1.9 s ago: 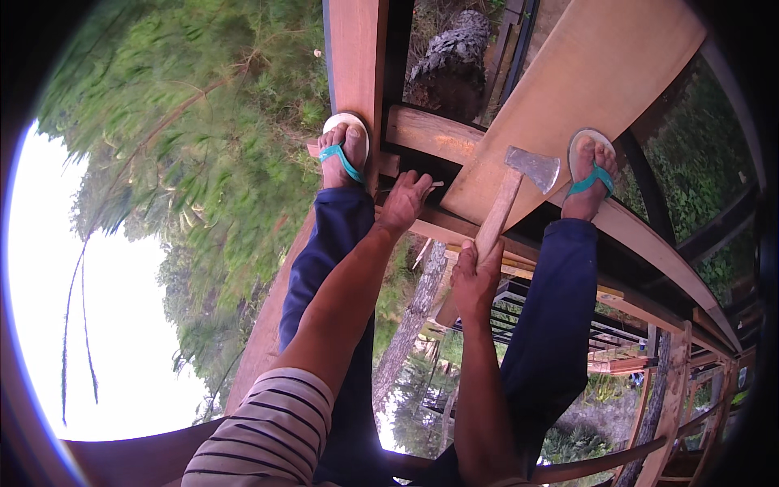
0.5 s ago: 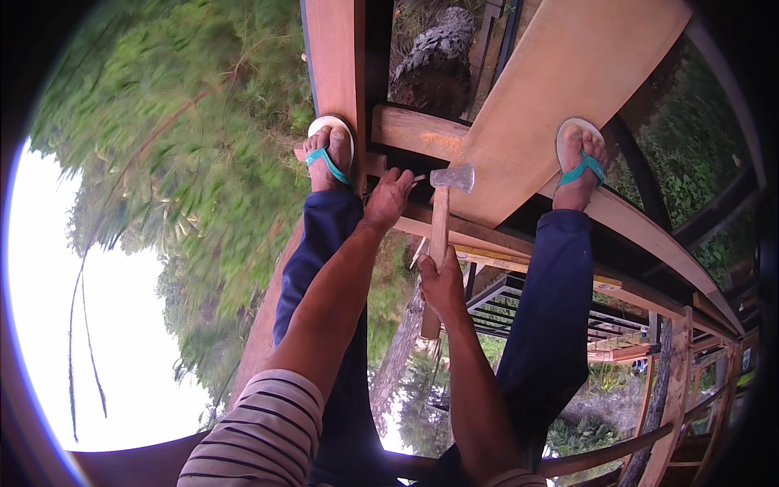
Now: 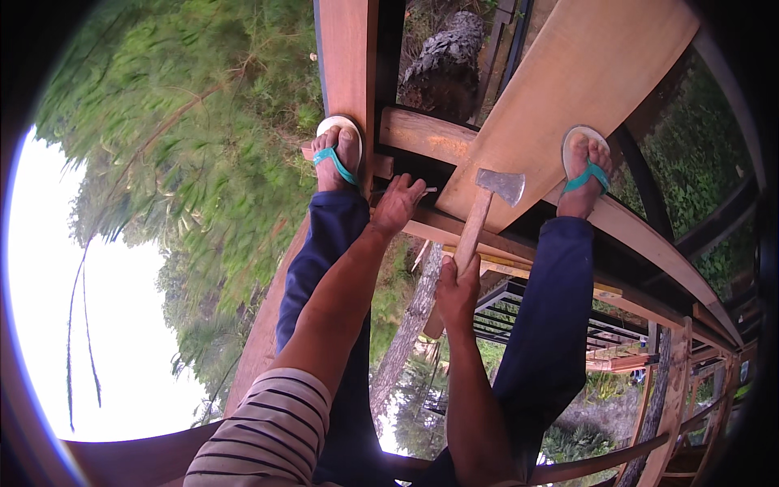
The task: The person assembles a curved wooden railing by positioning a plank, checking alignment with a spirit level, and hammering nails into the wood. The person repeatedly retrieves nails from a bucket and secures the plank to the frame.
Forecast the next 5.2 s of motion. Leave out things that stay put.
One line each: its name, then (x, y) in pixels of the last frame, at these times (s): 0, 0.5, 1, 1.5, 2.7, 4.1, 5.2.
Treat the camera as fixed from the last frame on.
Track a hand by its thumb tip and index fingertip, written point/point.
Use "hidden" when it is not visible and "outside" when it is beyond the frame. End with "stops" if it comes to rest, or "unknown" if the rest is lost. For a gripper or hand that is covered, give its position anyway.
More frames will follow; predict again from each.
wooden-handled hatchet: (473, 225) (468, 218) (461, 213) (461, 220) (639, 239) (633, 253) (442, 229)
thin metal nail punch: (415, 190) (416, 185) (415, 186) (409, 175) (424, 175) (420, 184) (419, 187)
left hand: (422, 193)/(420, 189) (422, 187)/(419, 184) (421, 188)/(417, 185) (416, 184)/(413, 181) (425, 176)/(422, 173) (420, 186)/(417, 183) (421, 190)/(417, 188)
right hand: (447, 258)/(457, 257) (443, 250)/(455, 248) (445, 248)/(461, 244) (439, 248)/(449, 245) (601, 222)/(612, 219) (566, 232)/(579, 227) (429, 256)/(440, 257)

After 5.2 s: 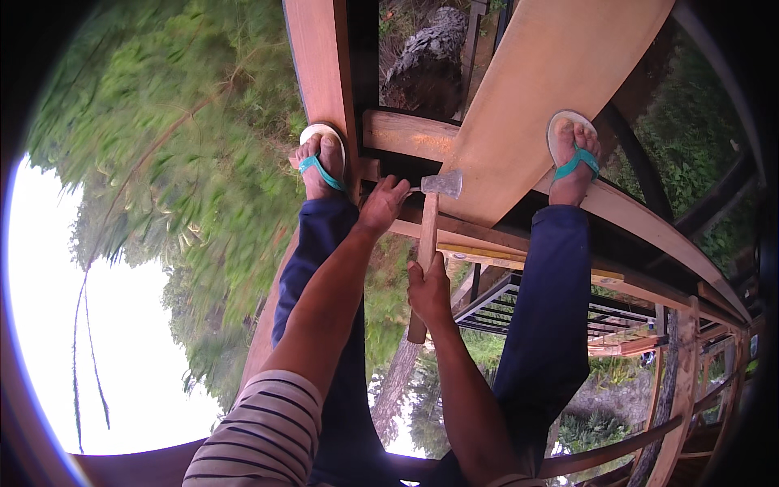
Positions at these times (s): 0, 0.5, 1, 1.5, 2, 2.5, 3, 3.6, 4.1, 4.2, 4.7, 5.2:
wooden-handled hatchet: (428, 231) (449, 235) (463, 226) (424, 231) (437, 225) (465, 221) (573, 204) (521, 220) hidden hidden hidden outside
thin metal nail punch: (404, 190) (402, 189) (409, 193) (400, 193) (395, 184) (408, 189) (407, 182) (439, 236) hidden hidden hidden hidden
left hand: (406, 193)/(402, 191) (407, 190)/(405, 187) (412, 195)/(408, 192) (402, 197)/(399, 194) (397, 186)/(393, 182) (409, 193)/(408, 188) (409, 185)/(405, 183) (458, 244)/(461, 235) unknown
right hand: (417, 260)/(428, 259) (429, 259)/(440, 257) (437, 259)/(445, 259) (414, 261)/(424, 260) (418, 254)/(428, 254) (437, 253)/(447, 253) (525, 218)/(533, 213) (484, 247)/(491, 247) unknown

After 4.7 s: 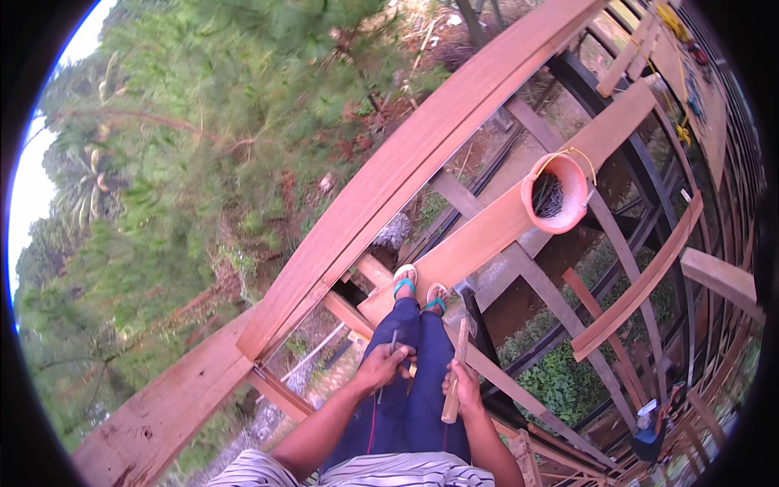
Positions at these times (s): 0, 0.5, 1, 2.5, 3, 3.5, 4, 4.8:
wooden-handled hatchet: (460, 353) (360, 316) (476, 233) (563, 172) (567, 169) (569, 164) (568, 165) (560, 177)
thin metal nail punch: (388, 362) hidden hidden (560, 168) (558, 181) (560, 179) (568, 183) hidden
left hand: (405, 347)/(413, 353) (365, 308)/(366, 315) (477, 228)/(481, 239) (562, 169)/(558, 165) (560, 180)/(561, 179) (562, 177)/(562, 177) (573, 171)/(572, 174) (537, 192)/(536, 201)
right hand: (454, 360)/(450, 367) (379, 331)/(385, 332) (569, 197)/(567, 194) (577, 184)/(575, 185) (573, 182)/(572, 179) (569, 181)/(572, 182) (585, 188)/(582, 190) (555, 177)/(559, 183)

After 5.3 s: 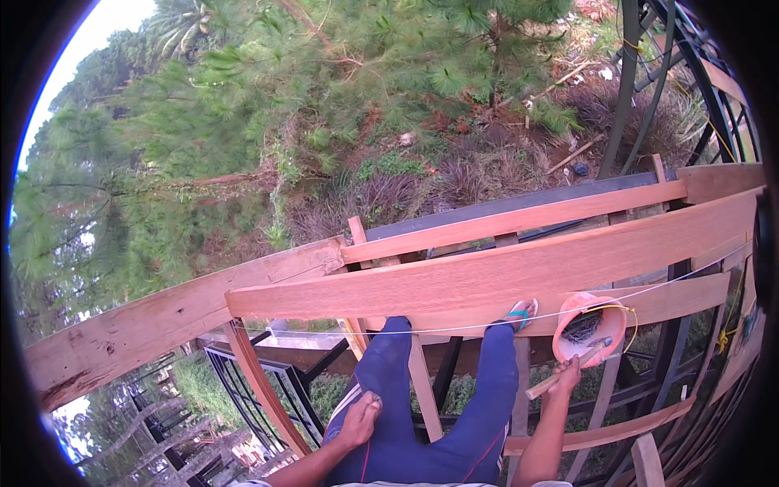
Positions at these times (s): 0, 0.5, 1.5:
wooden-handled hatchet: (570, 369) (368, 352) (351, 265)
thin metal nail punch: hidden (182, 321) (333, 223)
left hand: (373, 404)/(379, 410) (188, 321)/(189, 316) (334, 226)/(335, 224)
right hand: (576, 356)/(570, 360) (369, 340)/(368, 339) (340, 278)/(356, 268)

